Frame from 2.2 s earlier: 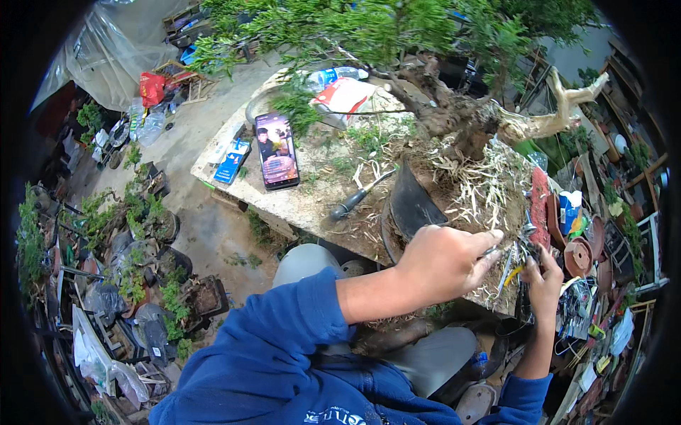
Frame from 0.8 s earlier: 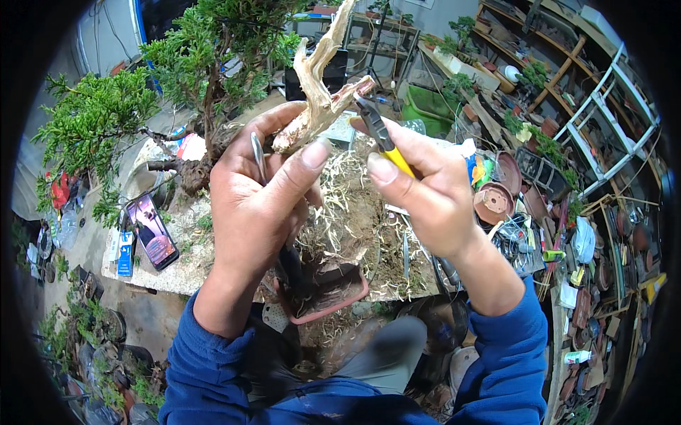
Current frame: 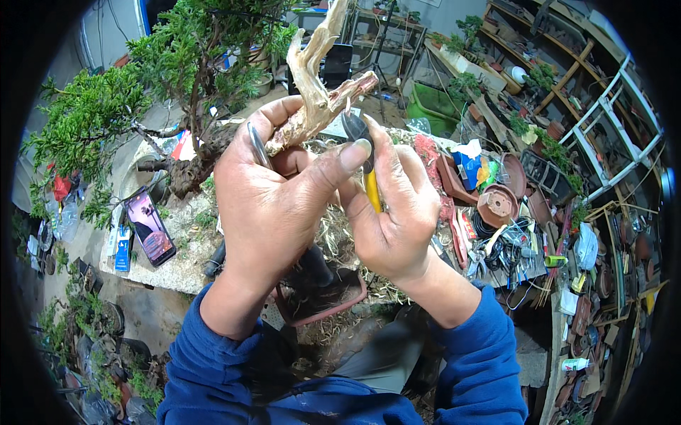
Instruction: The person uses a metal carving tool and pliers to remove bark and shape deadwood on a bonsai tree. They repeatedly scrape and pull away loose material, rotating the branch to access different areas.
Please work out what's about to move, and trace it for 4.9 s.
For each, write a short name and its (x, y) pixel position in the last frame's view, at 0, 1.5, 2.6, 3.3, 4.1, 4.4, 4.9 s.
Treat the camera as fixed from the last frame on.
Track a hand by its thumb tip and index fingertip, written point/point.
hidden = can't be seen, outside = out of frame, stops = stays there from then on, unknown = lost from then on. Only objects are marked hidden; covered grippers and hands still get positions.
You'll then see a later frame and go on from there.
yellow-handled pliers: (368, 172) (385, 260) (400, 186) (435, 258) stops
metal carving tool with black handle: (287, 212) (265, 210) (270, 217) (363, 295) (464, 210) (489, 166) (539, 129)
potted bonsai tree with pale deadwood: (287, 138) (284, 154) (291, 140) (284, 159) (300, 172) (299, 183) (298, 185)
left hand: (359, 150)/(313, 109) (338, 198)/(276, 117) (326, 174)/(291, 113) (388, 216)/(411, 192) (348, 92)/(374, 63) (377, 93)/(387, 74) (368, 88)/(386, 66)
right hand: (351, 179)/(370, 119) (376, 264)/(384, 217) (399, 211)/(382, 171) (344, 331)/(348, 316) (420, 161)/(454, 141) (434, 125)/(447, 115) (488, 99)/(465, 93)

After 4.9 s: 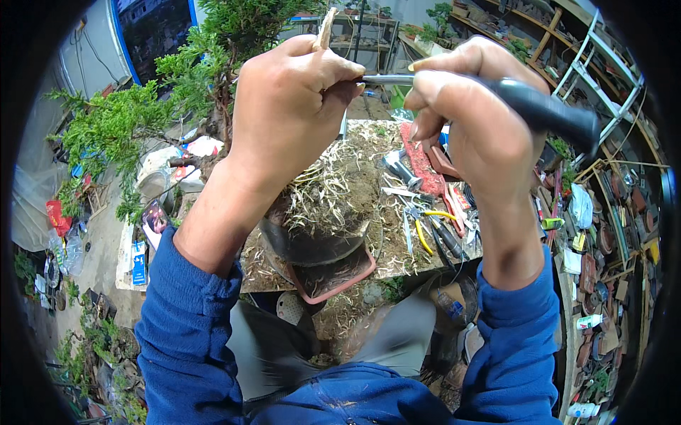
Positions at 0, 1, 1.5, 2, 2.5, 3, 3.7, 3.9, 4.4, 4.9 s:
metal carving tool with black handle: (479, 89) (430, 176) (394, 187) (385, 188) (438, 145) (426, 187) (417, 213) (421, 188) (389, 185) (438, 131)
potted bonsai tree with pale deadwood: (303, 172) (307, 153) (307, 160) (308, 164) (309, 171) (310, 158) (300, 147) (301, 143) (304, 171) (303, 175)
left hand: (351, 85)/(362, 66) (336, 123)/(366, 54) (328, 95)/(353, 73) (329, 90)/(349, 76) (334, 89)/(343, 78) (316, 104)/(361, 38) (306, 146)/(354, 38) (344, 133)/(388, 59) (346, 97)/(354, 80) (342, 93)/(346, 83)
right hand: (434, 76)/(420, 76) (408, 172)/(417, 139) (370, 166)/(387, 146) (360, 173)/(379, 150) (402, 145)/(410, 117) (392, 191)/(408, 159) (387, 212)/(399, 186) (387, 184)/(407, 150) (354, 155)/(372, 128) (403, 119)/(400, 106)

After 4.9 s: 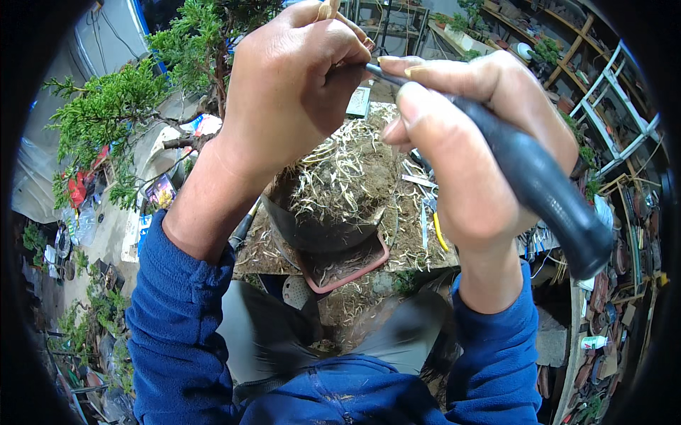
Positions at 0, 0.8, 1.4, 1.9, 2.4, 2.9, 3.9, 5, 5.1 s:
metal carving tool with black handle: (468, 112) (425, 199) (418, 215) (376, 270) (284, 210) (304, 177) (295, 186) (277, 174) (278, 173)
potted bonsai tree with pale deadwood: (314, 154) (317, 153) (310, 117) (313, 118) (313, 118) (313, 118) (330, 129) (328, 110) (328, 110)
reddish-brown rectangular tray pot: (344, 260) (344, 260) (344, 260) (344, 260) (344, 260) (344, 260) (334, 246) (312, 256) (312, 256)
left hand: (360, 65)/(364, 52) (326, 92)/(372, 42) (322, 118)/outside (340, 162)/(369, 189) (246, 131)/(280, 158) (325, 113)/(330, 110) (319, 138)/(322, 137) (303, 131)/(304, 131) (309, 133)/(309, 134)
right hand: (427, 93)/(425, 79) (396, 190)/(403, 160) (393, 210)/(401, 186) (358, 266)/(358, 255) (340, 91)/(334, 108) (333, 121)/(333, 124) (324, 111)/(323, 112) (389, 125)/(401, 103) (353, 125)/(361, 110)

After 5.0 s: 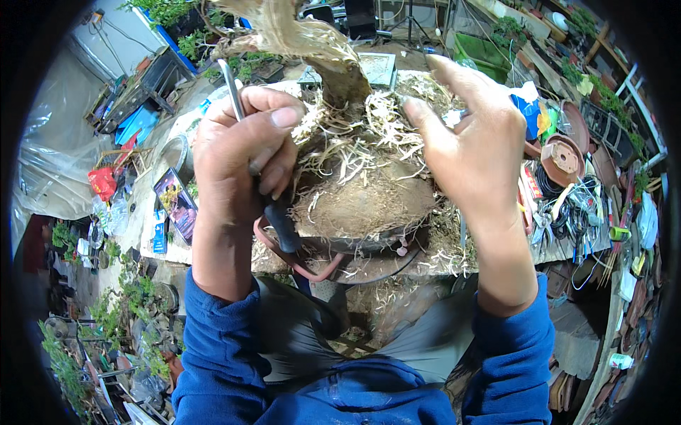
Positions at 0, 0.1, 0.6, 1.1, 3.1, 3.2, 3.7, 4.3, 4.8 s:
metal carving tool with black handle: (255, 170) (256, 170) (308, 169) (312, 167) (280, 194) (279, 194) (275, 193) (357, 290) (523, 278)
potted bonsai tree with pale deadwood: (343, 85) (343, 85) (343, 85) (343, 85) (343, 85) (343, 85) (343, 85) (343, 85) (331, 74)
reddish-brown rectangular tray pot: (303, 251) (303, 251) (303, 251) (303, 251) (303, 251) (303, 251) (303, 251) (303, 251) (287, 272)
left hand: (283, 111)/(289, 110) (290, 113)/(295, 113) (342, 123)/(340, 127) (338, 127)/(339, 129) (308, 143)/(309, 136) (307, 142)/(309, 136) (306, 144)/(304, 137) (351, 171)/(414, 191) (318, 46)/outside
right hand: (411, 93)/(424, 63) (356, 95)/(367, 75) (339, 49)/(331, 53) (357, 54)/(351, 67) (312, 70)/(313, 68) (313, 68)/(313, 67) (352, 64)/(354, 71) (319, 316)/(340, 267) (448, 204)/(491, 119)

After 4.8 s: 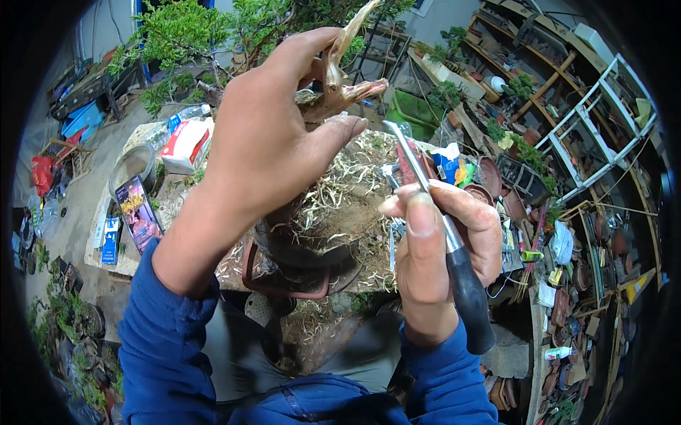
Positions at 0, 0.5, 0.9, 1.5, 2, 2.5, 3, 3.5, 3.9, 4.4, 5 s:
metal carving tool with black handle: (451, 242) (423, 214) (421, 207) (439, 197) (428, 197) (475, 162) (448, 196) (436, 211) (419, 206) (417, 204) (450, 181)
potted bonsai tree with pale deadwood: (317, 127) (317, 137) (307, 139) (305, 139) (307, 145) stops
reddish-brown rectangular tray pot: (285, 272) (303, 277) (311, 279) stops
left hand: (341, 117)/(334, 33) (360, 108)/(356, 52) (371, 106)/(352, 67) (363, 103)/(356, 66) (361, 100)/(343, 76) (368, 104)/(347, 73) (335, 129)/(335, 27) (372, 143)/(366, 18) (346, 102)/(347, 37) (366, 108)/(360, 44) (362, 107)/(361, 43)
right hand: (420, 212)/(435, 180) (389, 138)/(404, 124) (388, 131)/(399, 125) (416, 132)/(409, 129) (393, 130)/(397, 127) (403, 110)/(403, 107) (386, 156)/(382, 146) (380, 154)/(392, 138) (363, 138)/(377, 129) (364, 138)/(383, 130) (378, 134)/(384, 129)

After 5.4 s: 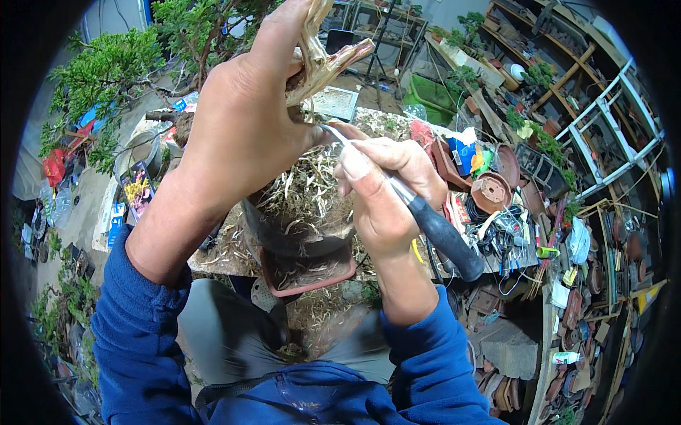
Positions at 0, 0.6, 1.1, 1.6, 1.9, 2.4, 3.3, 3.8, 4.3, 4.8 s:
yellow-handled pliers: (416, 249) (416, 249) (416, 249) (416, 249) (416, 249) (416, 249) (416, 249) (415, 228) (470, 205) (432, 44)
metal carving tool with black handle: (412, 200) (420, 185) (432, 171) (415, 184) (427, 159) (375, 165) (342, 278) (240, 222) (277, 111) (284, 103)
potted bonsai tree with pale deadwood: (298, 122) (298, 120) (296, 128) (296, 123) (295, 120) (296, 119) (314, 116) (314, 116) (308, 121) (315, 125)
reddish-brown rectangular tray pot: (309, 268) (309, 268) (309, 268) (309, 268) (308, 267) (292, 261) (286, 251) (281, 258) (276, 265) (271, 261)
left hand: (316, 112)/outside (353, 112)/outside (343, 81)/(332, 18) (319, 110)/outside (308, 121)/outside (278, 111)/outside (336, 297)/(339, 265) (280, 208)/(282, 194) (333, 81)/(315, 55) (340, 83)/(326, 62)
right hand: (351, 156)/(355, 146) (370, 116)/(377, 105) (371, 113)/(384, 110) (358, 148)/(355, 139) (380, 105)/(371, 97) (334, 124)/(333, 113) (348, 266)/(355, 221) (407, 239)/(421, 213) (472, 188)/(463, 181) (464, 48)/(382, 19)

